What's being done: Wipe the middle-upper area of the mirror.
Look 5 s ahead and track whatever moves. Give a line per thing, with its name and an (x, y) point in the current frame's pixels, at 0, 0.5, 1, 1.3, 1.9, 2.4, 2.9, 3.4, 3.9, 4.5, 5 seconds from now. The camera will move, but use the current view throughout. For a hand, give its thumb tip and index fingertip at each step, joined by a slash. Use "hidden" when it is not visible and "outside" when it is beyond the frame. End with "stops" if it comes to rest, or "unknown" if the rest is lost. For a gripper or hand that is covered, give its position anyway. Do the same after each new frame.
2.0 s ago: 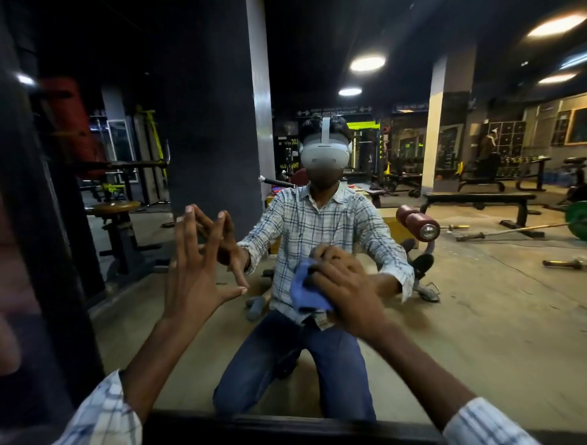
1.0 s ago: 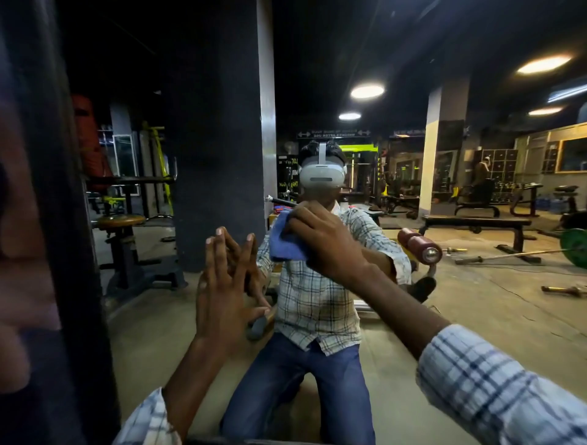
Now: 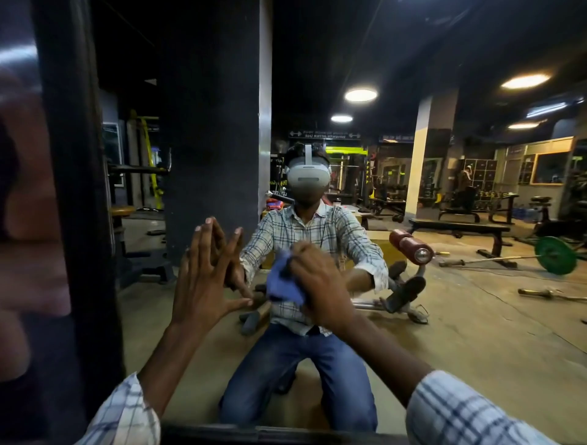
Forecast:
blue cleaning cloth: (284, 280) (388, 259) (388, 262) (387, 263) (350, 238) (278, 231) (267, 223) (272, 187) (219, 196) (154, 239) (123, 240)
left hand: (259, 305)/(235, 229) (246, 310)/(228, 233) (244, 309)/(229, 233) (245, 309)/(229, 234) (228, 305)/(208, 231) (223, 312)/(205, 234) (222, 312)/(205, 233) (188, 307)/(183, 228) (148, 297)/(143, 221) (131, 294)/(115, 218) (125, 289)/(94, 219)
right hand: (294, 287)/(287, 268) (379, 269)/(390, 249) (376, 271)/(390, 251) (373, 274)/(391, 251) (336, 245)/(353, 228) (277, 240)/(281, 222) (265, 228)/(270, 211) (270, 193)/(274, 178) (225, 205)/(223, 186) (169, 248)/(153, 230) (139, 248)/(125, 227)

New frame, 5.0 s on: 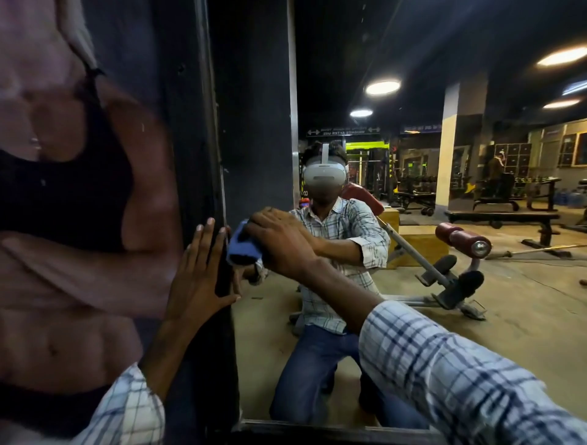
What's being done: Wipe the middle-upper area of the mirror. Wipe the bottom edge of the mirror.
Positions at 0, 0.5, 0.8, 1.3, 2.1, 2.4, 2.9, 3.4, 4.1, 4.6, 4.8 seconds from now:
blue cleaning cloth: (243, 246) (227, 270) (237, 298) (367, 281) (386, 300) (388, 300) (413, 407) outside outside outside outside
left hand: (242, 293)/(216, 227) (227, 327)/(203, 243) (226, 330)/(207, 246) (224, 330)/(227, 257) (239, 341)/(229, 275) (258, 339)/(247, 281) (407, 431)/(397, 394) outside outside outside outside
right hand: (257, 253)/(244, 234) (247, 278)/(235, 263) (251, 305)/(243, 288) (362, 293)/(373, 272) (389, 318)/(388, 293) (393, 317)/(392, 295) (404, 433)/(403, 418) outside outside outside outside

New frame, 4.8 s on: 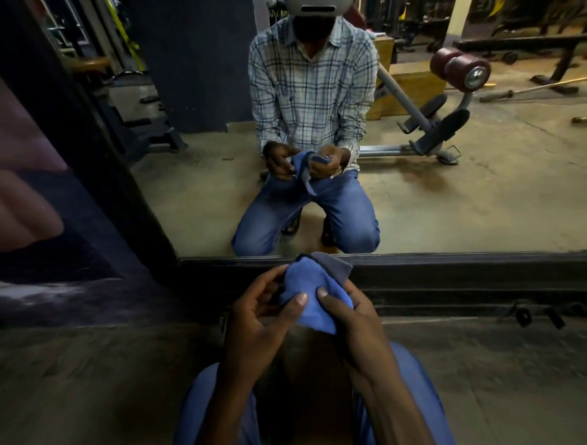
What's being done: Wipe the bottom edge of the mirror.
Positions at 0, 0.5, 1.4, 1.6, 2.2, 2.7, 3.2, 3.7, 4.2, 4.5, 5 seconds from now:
blue cleaning cloth: (316, 291) (301, 293) (160, 112) (130, 132) (122, 138) (170, 242) (200, 267) (188, 188) (270, 149) (229, 263) (310, 146)
left hand: (309, 294)/(290, 269) (282, 285)/(279, 268) (149, 227)/(88, 145) (155, 240)/(94, 155) (152, 239)/(91, 161) (145, 244)/(97, 172) (152, 245)/(112, 176) (182, 215)/(143, 161) (192, 238)/(152, 170) (190, 237)/(152, 169) (212, 234)/(187, 168)
right hand: (313, 289)/(313, 271) (291, 302)/(297, 282) (180, 129)/(181, 111) (141, 144)/(147, 128) (137, 145)/(124, 129) (181, 252)/(162, 240) (197, 278)/(192, 270) (195, 197)/(190, 182) (273, 164)/(275, 143) (230, 272)/(229, 262) (311, 156)/(318, 137)

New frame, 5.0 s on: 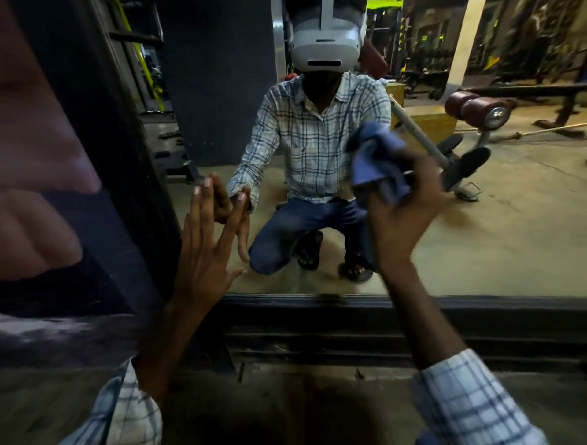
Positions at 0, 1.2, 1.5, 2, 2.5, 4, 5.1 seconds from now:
blue cleaning cloth: (379, 169) (431, 241) (346, 236) (330, 206) (376, 199) (546, 190) (488, 291)
left hand: (249, 267)/(233, 192) (297, 265)/(274, 184) (282, 267)/(264, 185) (282, 268)/(264, 186) (297, 261)/(263, 184) (369, 249)/(365, 158) (387, 289)/(391, 214)
right hand: (378, 180)/(391, 159) (419, 261)/(435, 241) (354, 248)/(351, 226) (336, 219)/(333, 194) (386, 216)/(380, 187) (538, 203)/(564, 184) (475, 292)/(495, 285)

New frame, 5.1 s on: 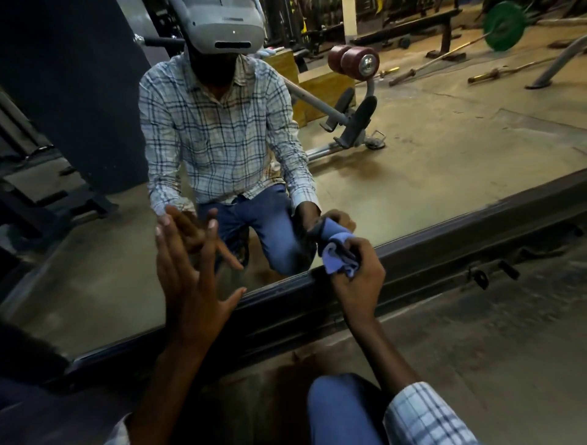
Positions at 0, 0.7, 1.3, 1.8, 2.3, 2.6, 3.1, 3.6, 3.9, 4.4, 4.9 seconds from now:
blue cleaning cloth: (339, 254) (336, 260) (336, 259) (363, 242) (387, 234) (480, 104) (409, 126) (341, 174) outside outside (418, 88)
left hand: (246, 287)/(205, 219) (284, 271)/(245, 212) (282, 271)/(247, 213) unknown
right hand: (331, 259)/(342, 247) (327, 260)/(335, 254) (329, 261)/(336, 253) (363, 248)/(365, 234) (393, 245)/(384, 225) (472, 111)/(488, 93) (419, 141)/(412, 109) (354, 187)/(333, 162) (398, 14)/outside outside (421, 110)/(423, 68)

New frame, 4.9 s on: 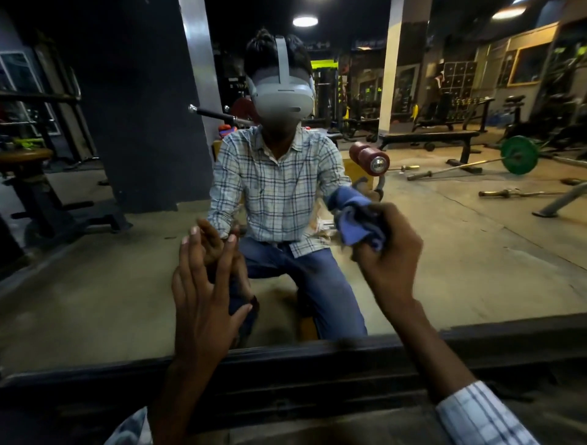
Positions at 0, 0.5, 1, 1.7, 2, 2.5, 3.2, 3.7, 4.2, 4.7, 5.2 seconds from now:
blue cleaning cloth: (360, 221) (409, 306) (487, 295) (443, 251) (520, 232) (544, 184) (507, 195) (480, 279) (534, 291) (548, 271) outside
left hand: (256, 312)/(226, 237) (317, 323)/(303, 251) (383, 322)/(381, 246) (394, 295)/(388, 223) (420, 283)/(412, 217) (462, 263)/(442, 185) (452, 276)/(438, 200) (444, 276)/(439, 201) (460, 298)/(458, 219) (472, 292)/(469, 225) (466, 292)/(469, 225)
right hand: (363, 238)/(365, 208) (401, 315)/(406, 295) (476, 292)/(487, 289) (441, 264)/(445, 238) (509, 231)/(520, 227) (532, 183)/(541, 181) (514, 212)/(518, 185) (487, 280)/(477, 270) (531, 294)/(536, 277) (541, 266)/(556, 260) (581, 255)/outside

